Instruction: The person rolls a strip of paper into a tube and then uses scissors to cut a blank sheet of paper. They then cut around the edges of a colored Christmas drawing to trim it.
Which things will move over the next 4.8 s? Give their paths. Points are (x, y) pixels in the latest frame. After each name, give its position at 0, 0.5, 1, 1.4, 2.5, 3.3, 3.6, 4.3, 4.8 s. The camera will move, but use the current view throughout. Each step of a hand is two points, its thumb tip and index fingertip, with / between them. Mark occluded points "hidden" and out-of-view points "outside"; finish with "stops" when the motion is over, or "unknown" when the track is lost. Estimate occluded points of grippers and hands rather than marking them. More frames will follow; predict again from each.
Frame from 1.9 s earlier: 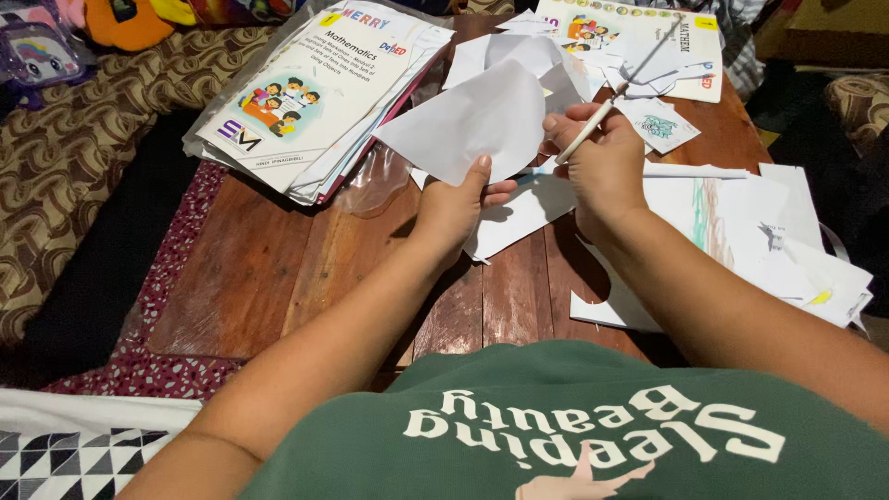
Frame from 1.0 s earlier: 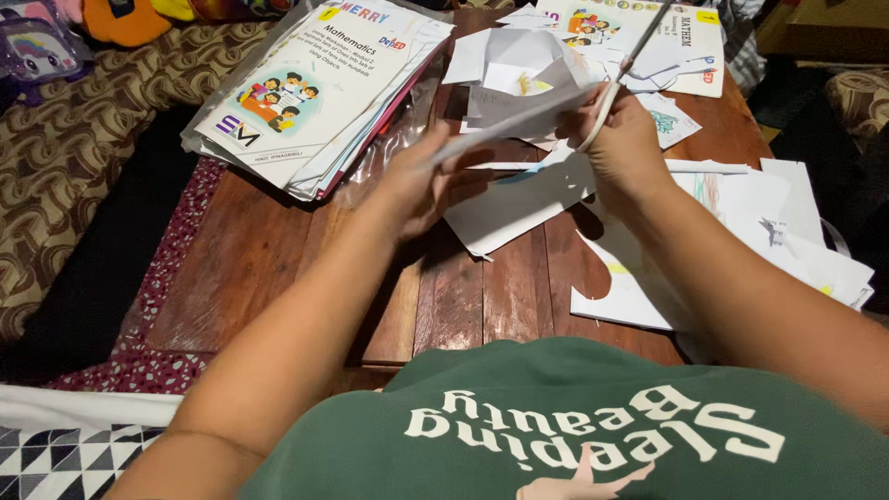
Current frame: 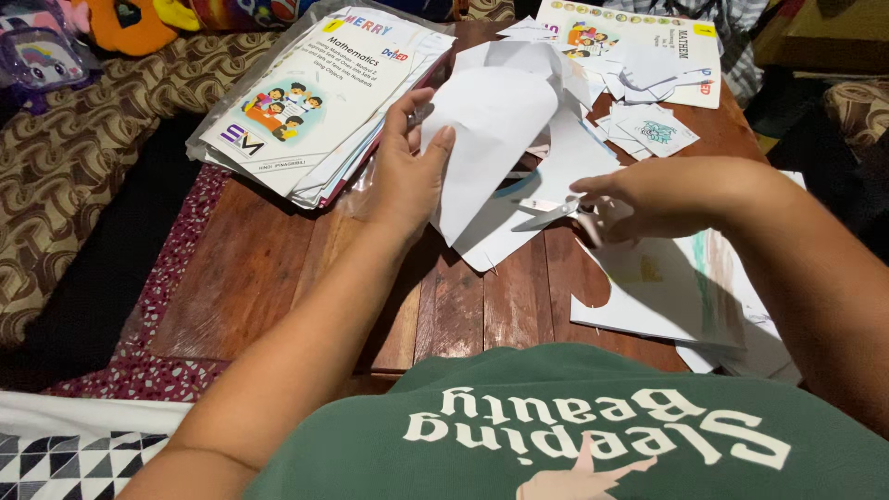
paper heart cutout: (486, 132) (532, 148) (536, 183) (529, 176) (538, 170) (514, 134) (528, 133) (528, 127) (552, 129)
pink-handled scissors: (569, 207) (579, 220) (596, 240) stops
left hand: (452, 133)/(431, 93) (493, 147)/(485, 110) (513, 142)/(533, 134) (514, 150)/(538, 164) (522, 161)/(462, 94) (453, 134)/(462, 109) (435, 114)/(452, 118) (425, 104)/(440, 137) (427, 119)/(449, 145)
right hand: (616, 226)/(575, 186) (568, 117)/(542, 124) (557, 114)/(533, 120) (523, 136)/(544, 70) (548, 116)/(560, 115) (585, 133)/(605, 121) (596, 130)/(587, 127) (618, 119)/(597, 123) (658, 105)/(640, 111)

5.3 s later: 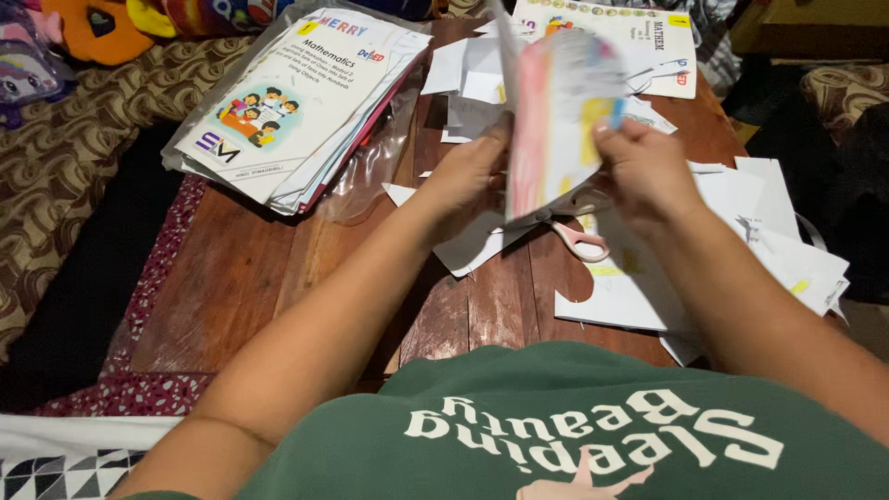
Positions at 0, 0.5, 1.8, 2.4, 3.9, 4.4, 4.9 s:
paper heart cutout: (549, 118) (639, 77) (614, 113) stops
white sheet with curved cut-out gap: (479, 236) (479, 236) (529, 162) (659, 250) (707, 248) stops
colored Christmas drawing: (347, 28) (347, 28) (347, 28) (347, 28) (350, 38) (382, 32) (463, 97)
Mathematics booklet: (285, 103) (285, 103) (285, 103) (285, 103) (253, 89) (233, 85) (218, 120)
left hand: (499, 126)/(529, 151) (482, 155)/(480, 154) (494, 163)/(498, 127) (559, 194)/(563, 186) (326, 164)/(271, 149) (293, 139)/(290, 151) (328, 120)/(316, 118)
right hand: (599, 127)/(585, 131) (684, 88)/(686, 83) (657, 174)/(662, 151) (623, 178)/(635, 166) (394, 53)/(400, 64) (422, 29)/(429, 32) outside

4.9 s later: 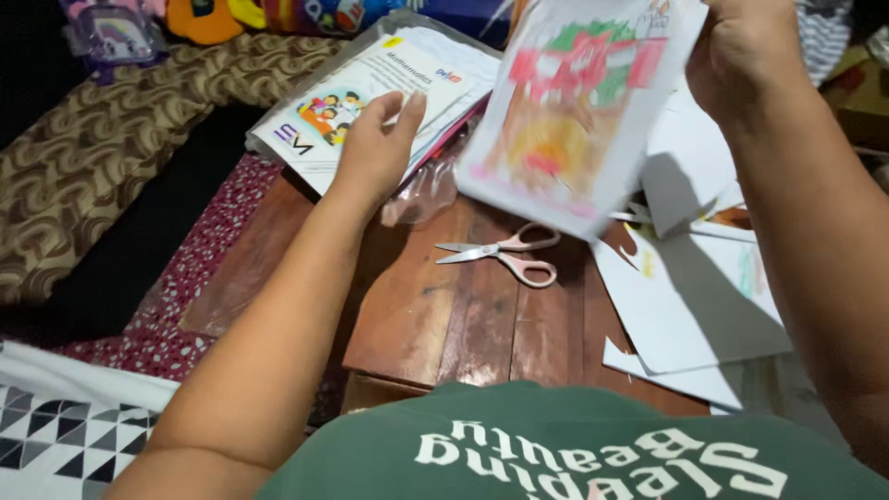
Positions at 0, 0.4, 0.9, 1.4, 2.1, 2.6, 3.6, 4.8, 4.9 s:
pink-handled scissors: (496, 250) (514, 252) (538, 255) (546, 278) (679, 155) (675, 181) (685, 176) (618, 221) (638, 201)
colored Christmas drawing: (576, 104) (533, 156) (459, 139) (456, 146) (462, 136) (514, 144) (503, 115) (493, 151) (493, 151)
Mathematics booklet: (368, 104) (378, 126) stops
left hand: (425, 104)/(407, 98) (450, 119)/(459, 123) (375, 118)/(395, 109) (363, 122)/(385, 111) (364, 118)/(383, 106) (443, 163)/(451, 164) (421, 132)/(428, 131) (581, 232)/(579, 217) (571, 233)/(575, 218)
right hand: outside (660, 55)/(649, 56) (554, 273)/(551, 246) (560, 303)/(565, 247) (642, 195)/(629, 205) (614, 215)/(624, 196) (625, 195)/(621, 188) (595, 202)/(596, 224) (588, 207)/(591, 223)

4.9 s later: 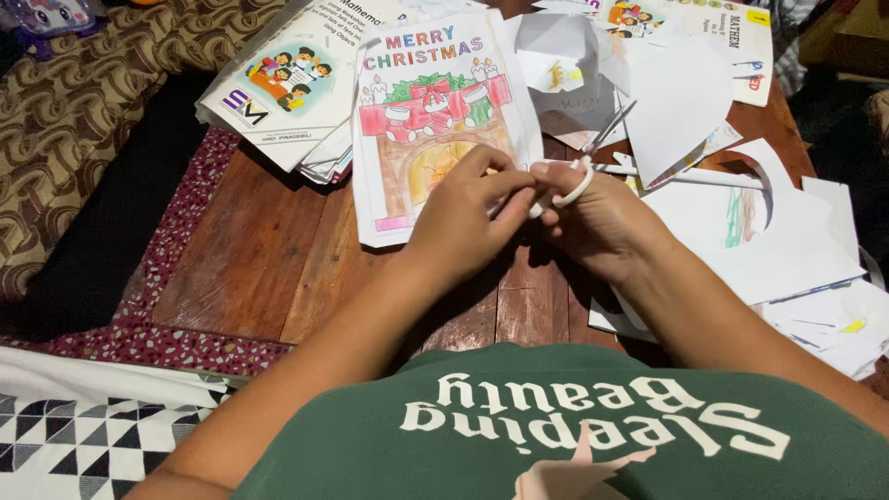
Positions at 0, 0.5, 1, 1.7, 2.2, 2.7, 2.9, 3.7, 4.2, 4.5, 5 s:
pink-handled scissors: (583, 157) (615, 141) (642, 139) (562, 193) (565, 188) (572, 174) stops
colored Christmas drawing: (438, 122) (452, 124) (457, 96) (428, 44) (422, 45) (438, 56) (438, 60) (440, 62) (439, 61) (437, 60) (440, 67)
left hand: (522, 195)/(526, 180) (399, 156)/(343, 146) (381, 138)/(389, 149) (341, 78)/(354, 90) (338, 76)/(354, 88) (354, 94)/(368, 102) (356, 95)/(370, 103) (357, 96)/(372, 106) (355, 94)/(371, 102) (354, 95)/(371, 104) (357, 98)/(377, 105)
right hand: (539, 169)/(543, 184) (554, 170)/(553, 165) (575, 181)/(583, 169) (563, 197)/(547, 254) (565, 192)/(551, 249) (568, 183)/(556, 239) (567, 189)/(553, 245) (567, 194)/(558, 245) (562, 196)/(560, 247) (556, 206)/(557, 247) (560, 199)/(558, 243)

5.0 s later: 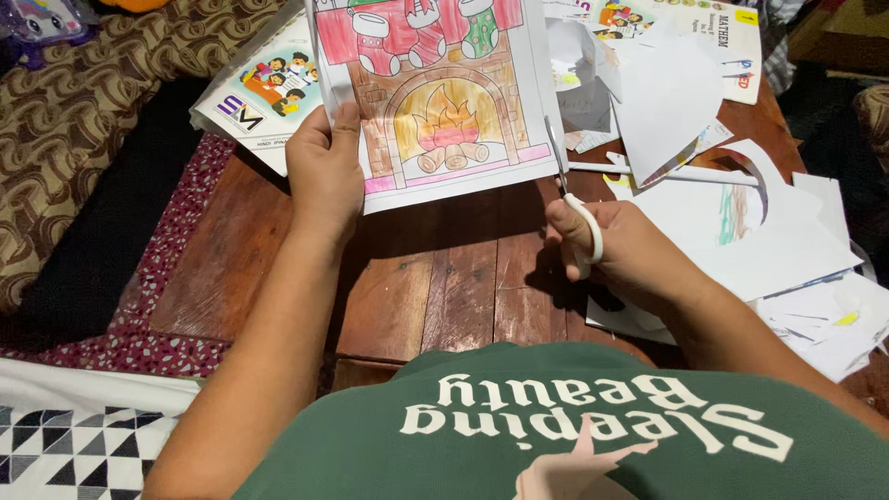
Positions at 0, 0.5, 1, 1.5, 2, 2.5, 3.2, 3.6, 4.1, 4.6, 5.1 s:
pink-handled scissors: (563, 182) (567, 183) (572, 182) (576, 179) (580, 170) (576, 171) (587, 157) (585, 164) (580, 188) (595, 176) (602, 166)
colored Christmas drawing: (433, 72) (444, 77) (443, 79) (460, 94) (465, 95) (466, 96) (480, 108) (480, 120) (476, 136) (490, 144) (497, 153)
left hand: (351, 103)/(371, 110) (356, 109)/(379, 113) (354, 111)/(378, 121) (374, 126)/(390, 136) (380, 129)/(400, 136) (381, 128)/(401, 136) (392, 137)/(413, 144) (391, 141)/(403, 138) (402, 131)/(400, 132) (406, 132)/(424, 133) (410, 139)/(427, 143)
right hand: (554, 204)/(552, 247) (558, 199)/(555, 243) (568, 193)/(555, 246) (565, 194)/(562, 248) (565, 178)/(561, 225) (557, 187)/(555, 230) (570, 164)/(554, 211) (562, 192)/(561, 225) (561, 216)/(565, 249) (573, 183)/(554, 229) (585, 172)/(577, 223)

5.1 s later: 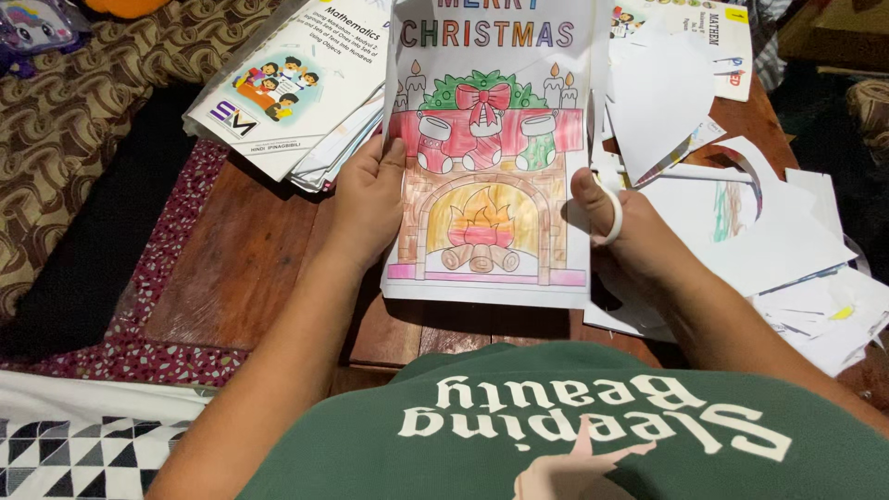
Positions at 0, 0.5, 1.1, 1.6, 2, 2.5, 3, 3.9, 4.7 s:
pink-handled scissors: (594, 167) (600, 155) (603, 140) (603, 135) (624, 104) (628, 94) (670, 110) (713, 110) (651, 106)
colored Christmas drawing: (489, 156) (493, 161) (495, 164) (489, 162) (501, 175) (504, 179) (513, 186) (492, 168) (494, 228)
left hand: (401, 143)/(419, 147) (406, 147)/(424, 150) (410, 152)/(428, 160) (409, 150)/(428, 159) (421, 160)/(434, 172) (424, 165)/(438, 171) (430, 167)/(435, 168) (443, 108)/(457, 113) (506, 111)/(497, 124)
right hand: (577, 173)/(571, 224) (581, 159)/(548, 187) (590, 153)/(573, 189) (600, 148)/(582, 196) (617, 113)/(591, 170) (618, 105)/(594, 148) (660, 117)/(621, 170) (681, 141)/(666, 147) (605, 155)/(611, 135)

